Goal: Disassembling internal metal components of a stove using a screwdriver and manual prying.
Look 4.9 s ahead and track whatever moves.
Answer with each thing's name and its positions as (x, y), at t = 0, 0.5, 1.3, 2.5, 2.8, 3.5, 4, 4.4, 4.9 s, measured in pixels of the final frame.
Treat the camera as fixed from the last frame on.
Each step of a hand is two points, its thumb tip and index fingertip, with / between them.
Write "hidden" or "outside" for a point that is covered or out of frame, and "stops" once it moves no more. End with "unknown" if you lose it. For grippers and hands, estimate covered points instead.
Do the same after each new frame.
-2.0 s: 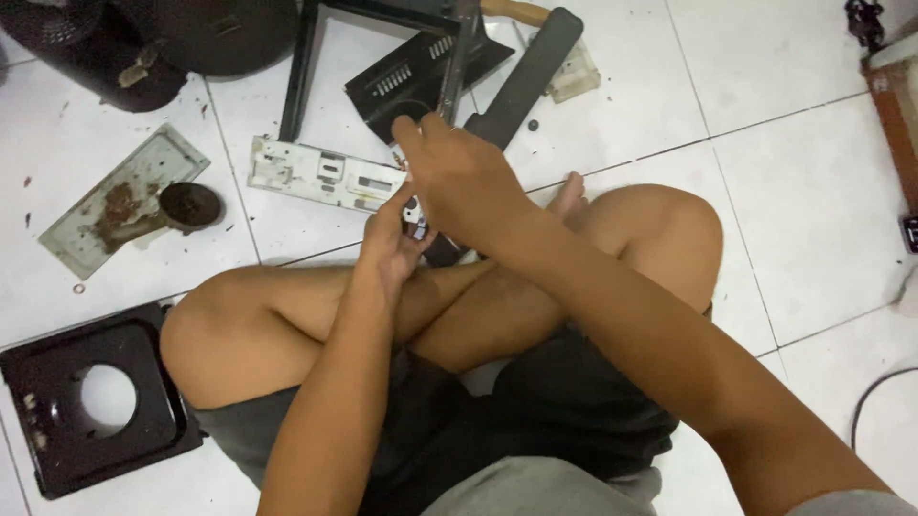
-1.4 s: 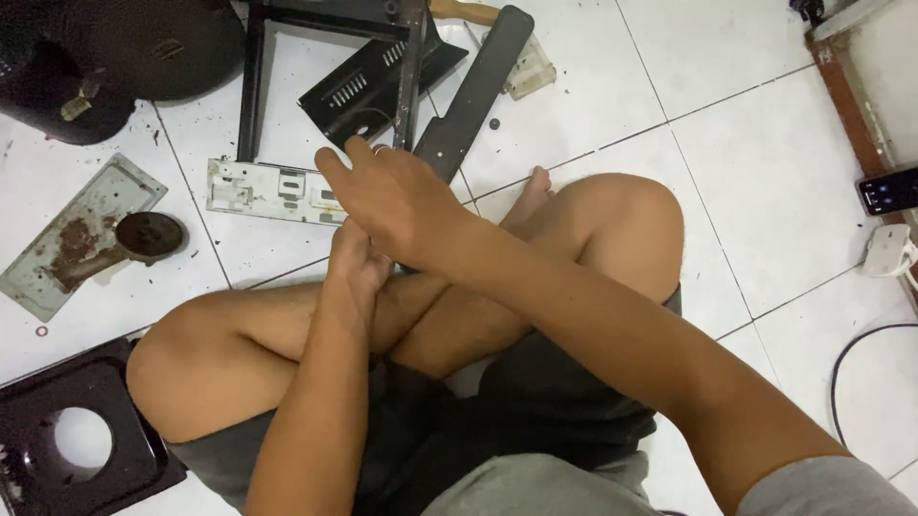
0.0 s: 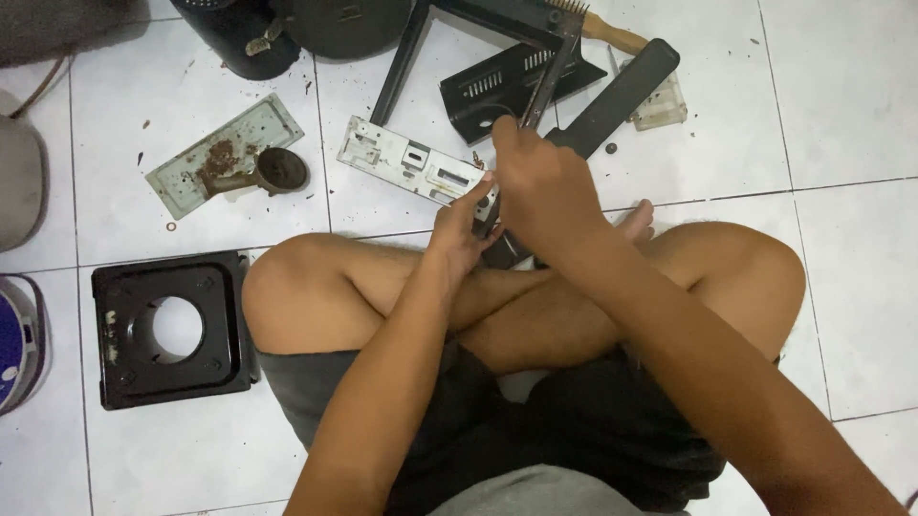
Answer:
green-handled screwdriver: hidden hidden (502, 161) (525, 142) (510, 142) (510, 131) (520, 137) (523, 125) (535, 125)
left hand: (496, 168)/(483, 195) (495, 167)/(478, 198) (487, 190)/(465, 201) (499, 188)/(496, 184) (509, 181)/(500, 178) (502, 169)/(500, 168) (502, 175)/(500, 168) (504, 193)/(500, 175) (499, 188)/(500, 176)
right hand: (501, 160)/(508, 135) (500, 155)/(513, 142) (487, 168)/(492, 124) (512, 160)/(512, 124) (503, 163)/(507, 124) (502, 156)/(504, 105) (505, 156)/(506, 120) (520, 139)/(520, 106) (532, 137)/(541, 99)

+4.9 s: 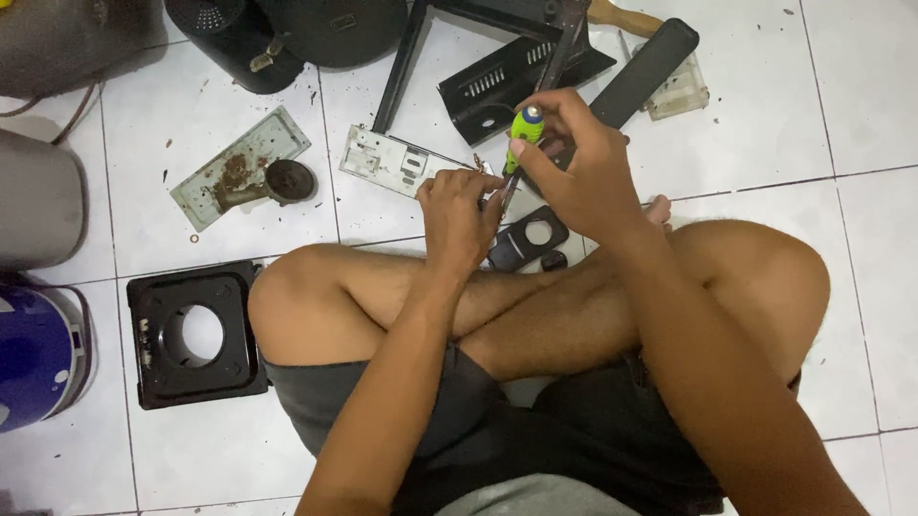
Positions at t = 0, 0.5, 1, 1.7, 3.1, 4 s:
green-handled screwdriver: (522, 138) (553, 119) (518, 171) (613, 85) (724, 77) (562, 142)
left hand: (500, 197)/(501, 184) (494, 181)/(491, 175) (486, 172)/(490, 167) (514, 186)/(511, 176) (533, 186)/(530, 178) (456, 228)/(471, 222)
right hand: (520, 151)/(526, 111) (544, 136)/(542, 102) (497, 179)/(499, 167) (587, 110)/(592, 98) (707, 88)/(705, 91) (547, 121)/(559, 131)

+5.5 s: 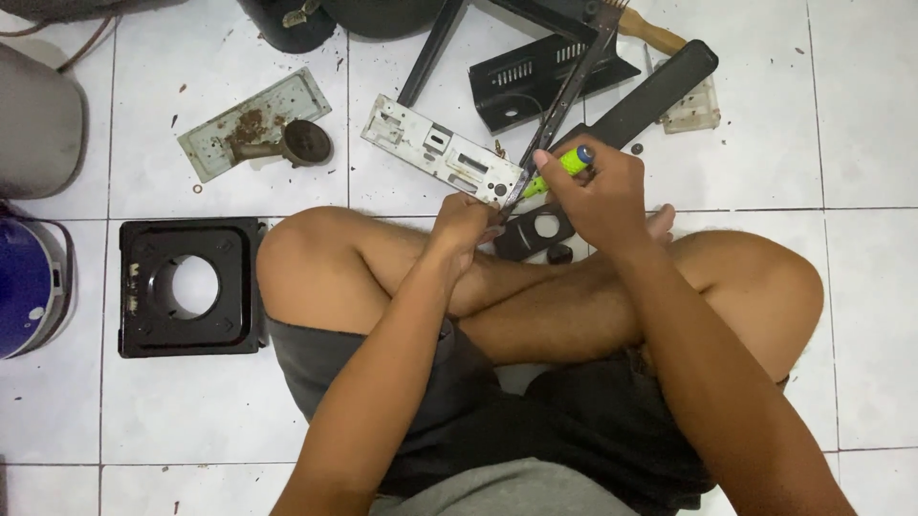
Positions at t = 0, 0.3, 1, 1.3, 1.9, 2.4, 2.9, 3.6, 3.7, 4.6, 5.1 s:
green-handled screwdriver: (556, 171) (545, 178) (509, 178) (507, 191) (501, 196) hidden hidden hidden hidden hidden hidden
right hand: (545, 157)/(552, 169) (522, 172)/(537, 167) (497, 186)/(532, 177) (517, 198)/(524, 186) (514, 198)/(518, 190) (510, 185)/(515, 161) (495, 183)/(506, 158) (493, 182)/(508, 162) (495, 178)/(499, 166) (496, 174)/(496, 154) (507, 183)/(506, 170)

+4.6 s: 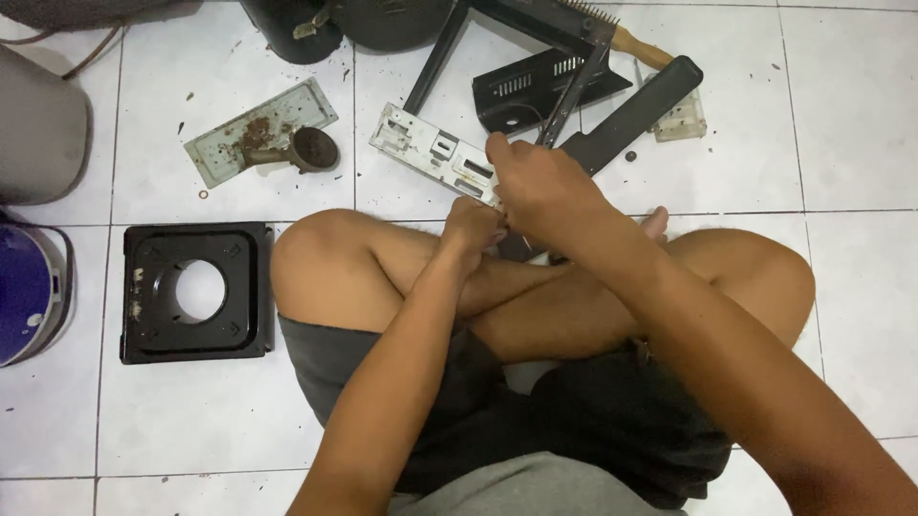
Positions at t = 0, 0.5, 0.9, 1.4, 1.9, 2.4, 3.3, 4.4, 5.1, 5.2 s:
left hand: (503, 214)/(501, 215) (501, 212)/(503, 216) (500, 210)/(499, 212) (503, 217)/(503, 217) (495, 211)/(499, 214) (487, 205)/(492, 193) (520, 204)/(514, 186) (518, 200)/(502, 189) stops
right hand: (504, 179)/(504, 160) (515, 187)/(513, 176) (530, 206)/(519, 182) (510, 171)/(523, 152) (519, 194)/(507, 171) (506, 167)/(507, 157) (503, 179)/(520, 177) (507, 182)/(517, 163) (512, 181)/(521, 178) (516, 180)/(526, 183)

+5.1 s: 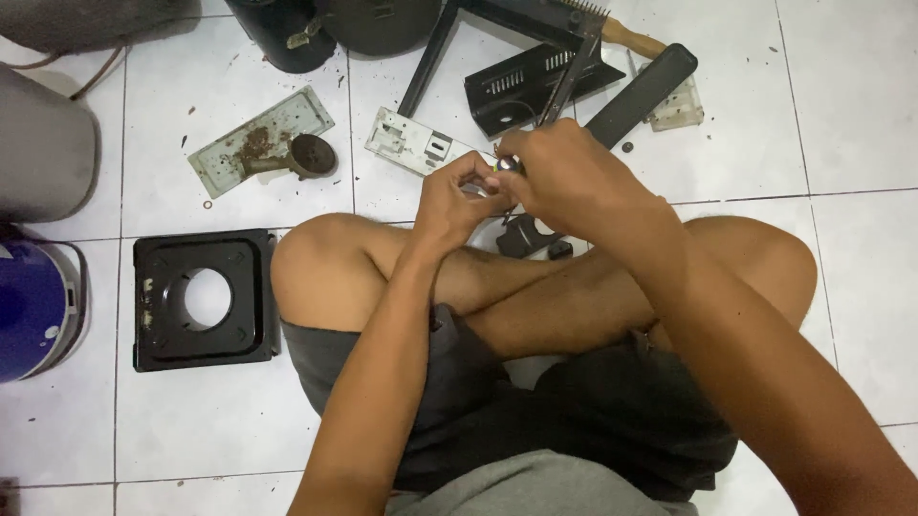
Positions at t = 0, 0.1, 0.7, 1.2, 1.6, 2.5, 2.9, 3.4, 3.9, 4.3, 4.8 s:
right hand: (504, 175)/(514, 172) (509, 175)/(519, 177) (506, 180)/(526, 181) (537, 179)/(524, 178) (511, 179)/(517, 171) (493, 188)/(511, 189) (494, 181)/(511, 166) (531, 182)/(519, 182) (494, 187)/(515, 196) (499, 186)/(505, 189) (516, 190)/(488, 175)

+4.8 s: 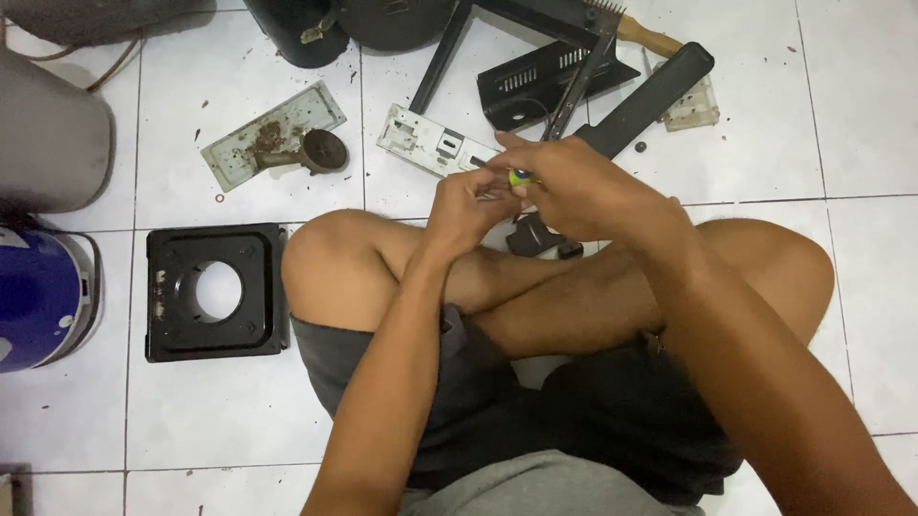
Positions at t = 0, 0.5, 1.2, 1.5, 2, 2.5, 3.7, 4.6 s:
green-handled screwdriver: (518, 178) (545, 171) (589, 171) (590, 171) (591, 164) (589, 160) (575, 156) (572, 150)
black stove frame with white metal plate: (452, 148) (452, 148) (454, 152) (455, 151) (447, 152) (451, 156) (489, 179) (491, 169)
left hand: (524, 205)/(516, 187) (516, 216)/(515, 184) (514, 215)/(518, 208) (515, 208)/(507, 204) (490, 196)/(469, 202) (505, 203)/(506, 209) (547, 208)/(542, 216) (542, 197)/(546, 204)
right hand: (522, 192)/(493, 177) (538, 186)/(521, 157) (591, 163)/(589, 140) (587, 163)/(589, 142) (598, 134)/(601, 144) (607, 137)/(621, 146) (581, 161)/(581, 182) (575, 154)/(577, 171)

